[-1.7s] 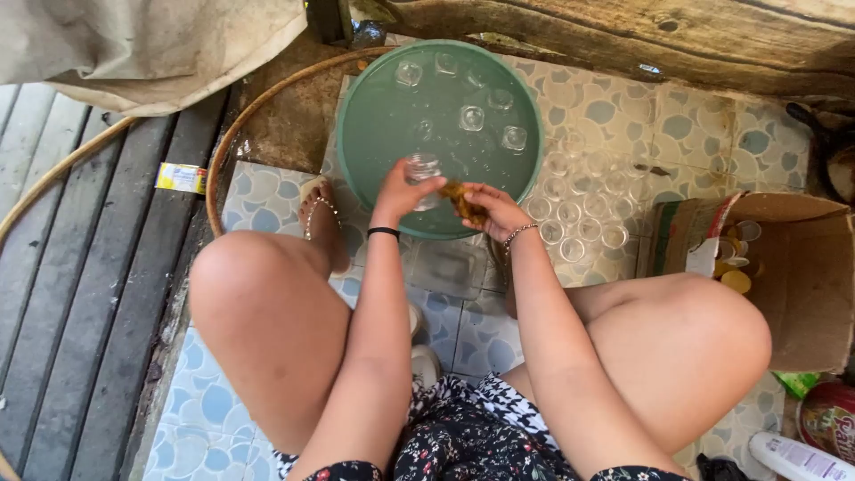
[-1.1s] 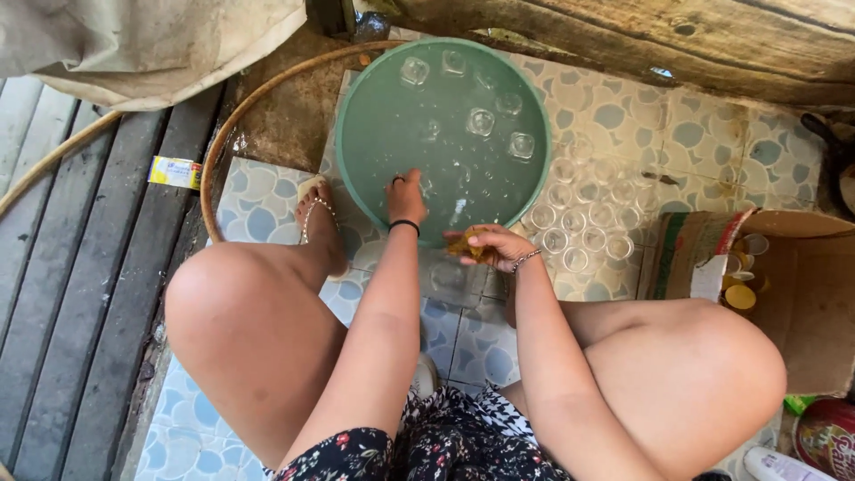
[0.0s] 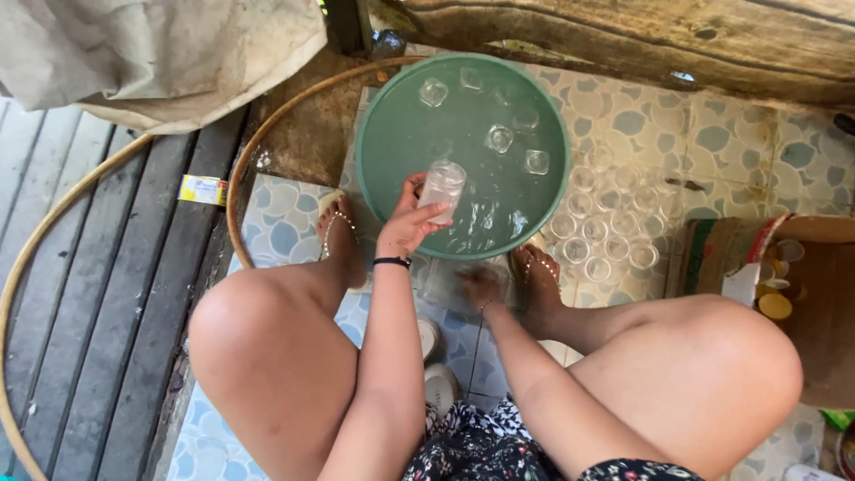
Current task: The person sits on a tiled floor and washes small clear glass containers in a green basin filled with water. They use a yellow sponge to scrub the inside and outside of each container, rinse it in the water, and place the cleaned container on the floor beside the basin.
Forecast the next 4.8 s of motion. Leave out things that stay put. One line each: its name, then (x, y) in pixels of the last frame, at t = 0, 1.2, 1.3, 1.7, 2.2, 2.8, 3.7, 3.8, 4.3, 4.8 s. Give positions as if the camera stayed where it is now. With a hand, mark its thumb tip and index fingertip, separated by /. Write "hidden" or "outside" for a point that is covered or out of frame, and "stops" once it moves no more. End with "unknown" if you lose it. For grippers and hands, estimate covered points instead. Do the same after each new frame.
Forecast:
small clear glass jar: (441, 192) (451, 193) (448, 191) (445, 197) (449, 198) (456, 197) (461, 192) (466, 189) (462, 200) (462, 196)
yellow sponge: hidden (480, 183) (472, 179) (438, 195) (447, 193) (453, 202) (459, 197) (463, 191) (462, 203) (455, 195)
left hand: (446, 209)/(428, 174) (437, 179)/(436, 176) (434, 172)/(437, 176) (426, 167)/(429, 174) (438, 166)/(443, 174) (440, 169)/(433, 187) (448, 165)/(438, 184) (452, 162)/(442, 178) (442, 159)/(430, 182) (442, 166)/(444, 181)
right hand: (454, 281)/(465, 274) (479, 199)/(490, 176) (473, 202)/(482, 194) (457, 235)/(445, 199) (449, 241)/(442, 199) (460, 241)/(456, 209) (461, 243)/(463, 205) (461, 239)/(454, 202) (460, 224)/(457, 185) (465, 207)/(464, 194)

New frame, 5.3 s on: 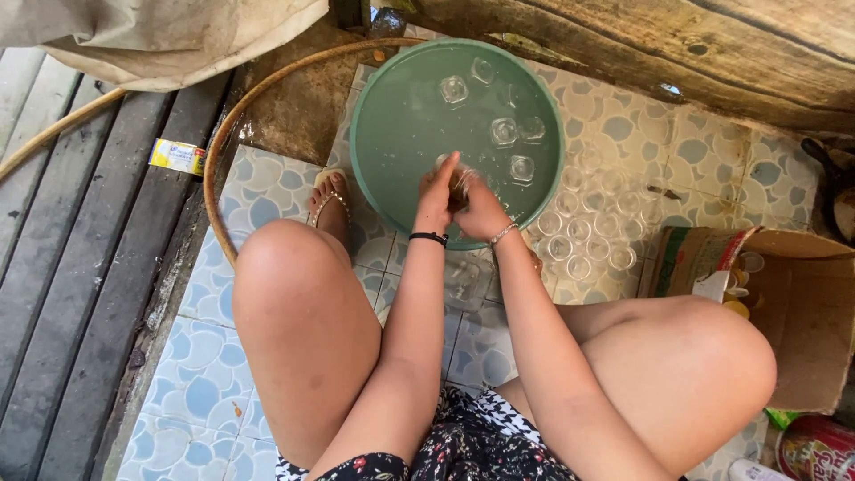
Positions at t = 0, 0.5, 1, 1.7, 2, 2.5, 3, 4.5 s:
small clear glass jar: (458, 183) (459, 177) (450, 172) (462, 173) (473, 168) stops
yellow sponge: (457, 192) (458, 177) (450, 177) (459, 168) (469, 163) (464, 167) (467, 172) hidden
left hand: (452, 150)/(438, 170) (449, 152)/(451, 152) (440, 133)/(427, 149) (473, 155)/(449, 161) (474, 141)/(449, 156) (484, 155)/(452, 157) (473, 159)/(465, 161) (491, 166)/(464, 172)
right hand: (451, 215)/(451, 170) (483, 171)/(492, 172) (467, 201)/(455, 176) (459, 217)/(450, 204) (489, 191)/(497, 189) (470, 215)/(465, 154) (473, 204)/(467, 163) (478, 211)/(475, 194)

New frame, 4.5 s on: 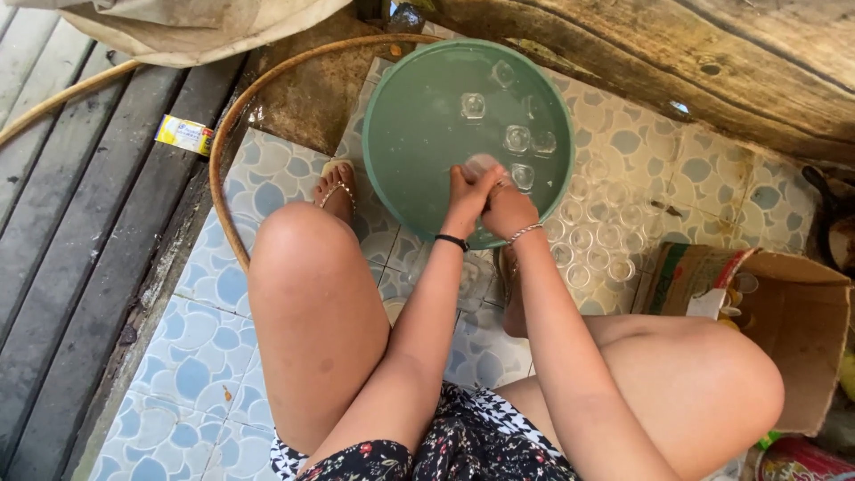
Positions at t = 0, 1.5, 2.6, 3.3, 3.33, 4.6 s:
left hand: (504, 167)/(475, 171) (466, 147)/(459, 165) (489, 154)/(466, 161) (479, 158)/(495, 156) (479, 156)/(492, 155) (479, 162)/(487, 152)
right hand: (487, 212)/(484, 194) (479, 199)/(476, 177) (487, 197)/(477, 191) (476, 206)/(486, 152) (476, 207)/(482, 154) (534, 178)/(507, 161)

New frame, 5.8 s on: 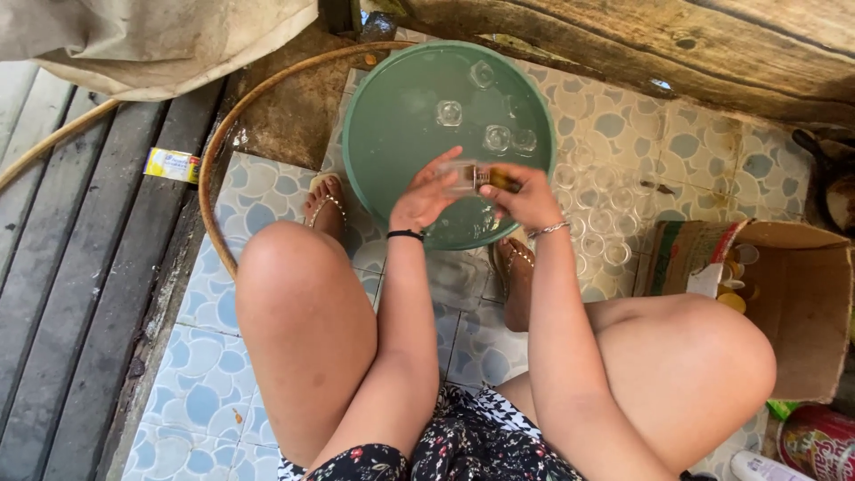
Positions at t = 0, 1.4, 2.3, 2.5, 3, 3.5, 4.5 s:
small clear glass jar: (461, 178) (493, 165) (489, 165) (464, 158) (491, 169) (477, 169) (463, 168)
yellow sponge: (500, 179) (500, 172) (507, 157) (490, 183) (493, 165) (496, 146) (483, 149)
left hand: (455, 162)/(457, 148) (478, 141)/(481, 134) (473, 148)/(480, 135) (461, 141)/(457, 134) (468, 143)/(453, 115) (469, 138)/(468, 139) (428, 145)/(442, 139)
right hand: (485, 188)/(486, 164) (503, 152)/(493, 159) (524, 137)/(494, 131) (483, 162)/(485, 149) (497, 125)/(478, 128) (516, 134)/(486, 128) (488, 149)/(482, 145)

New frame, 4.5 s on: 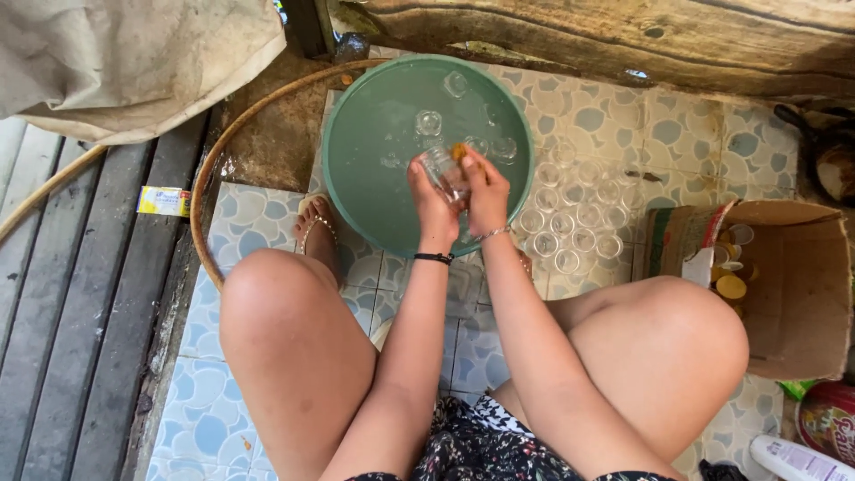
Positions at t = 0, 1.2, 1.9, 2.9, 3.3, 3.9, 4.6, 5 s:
small clear glass jar: (445, 175) hidden (445, 173) (442, 174) (459, 170) (461, 189) (454, 186) (463, 188)
yellow sponge: (461, 155) (485, 182) (481, 169) (473, 165) (479, 131) hidden hidden (466, 154)
left hand: (407, 156)/(421, 149) (438, 217)/(422, 184) (425, 148)/(422, 136) (429, 159)/(425, 158) (467, 154)/(456, 139) (466, 162)/(461, 154) (448, 160)/(434, 123) (422, 146)/(434, 126)
right hand: (465, 154)/(460, 150) (501, 162)/(484, 164) (493, 152)/(498, 145) (468, 161)/(457, 155) (486, 131)/(477, 111) (475, 140)/(471, 168) (448, 146)/(462, 167) (466, 119)/(457, 155)

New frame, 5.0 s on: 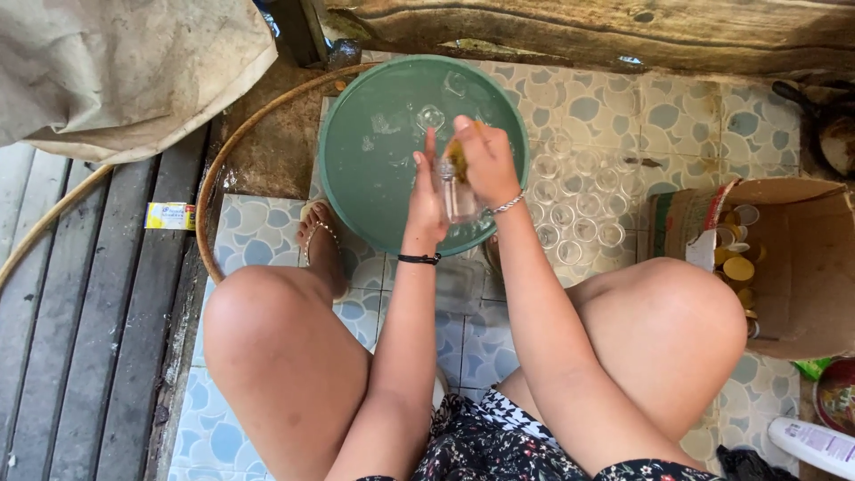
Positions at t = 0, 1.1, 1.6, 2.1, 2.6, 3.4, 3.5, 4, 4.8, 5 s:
small clear glass jar: (457, 191) (454, 182) (467, 184) (469, 172) (460, 166) (442, 150) (457, 145) (478, 169) (424, 159) (429, 164)
yellow sponge: (457, 158) (471, 166) (480, 157) (489, 148) (492, 146) (469, 156) (487, 150) (502, 162) (474, 179) (486, 171)
left hand: (413, 152)/(425, 130) (439, 162)/(459, 176) (480, 177)/(464, 166) (455, 168)/(485, 177) (457, 143)/(454, 131) (446, 146)/(428, 155) (472, 147)/(448, 146) (484, 166)/(456, 172) (457, 157)/(407, 160) (443, 161)/(406, 154)
right hand: (454, 122)/(448, 159) (469, 131)/(477, 168) (494, 124)/(491, 154) (484, 125)/(490, 160) (516, 111)/(502, 112) (459, 173)/(460, 140) (481, 160)/(487, 128) (506, 146)/(498, 144) (484, 155)/(479, 163) (509, 147)/(496, 157)

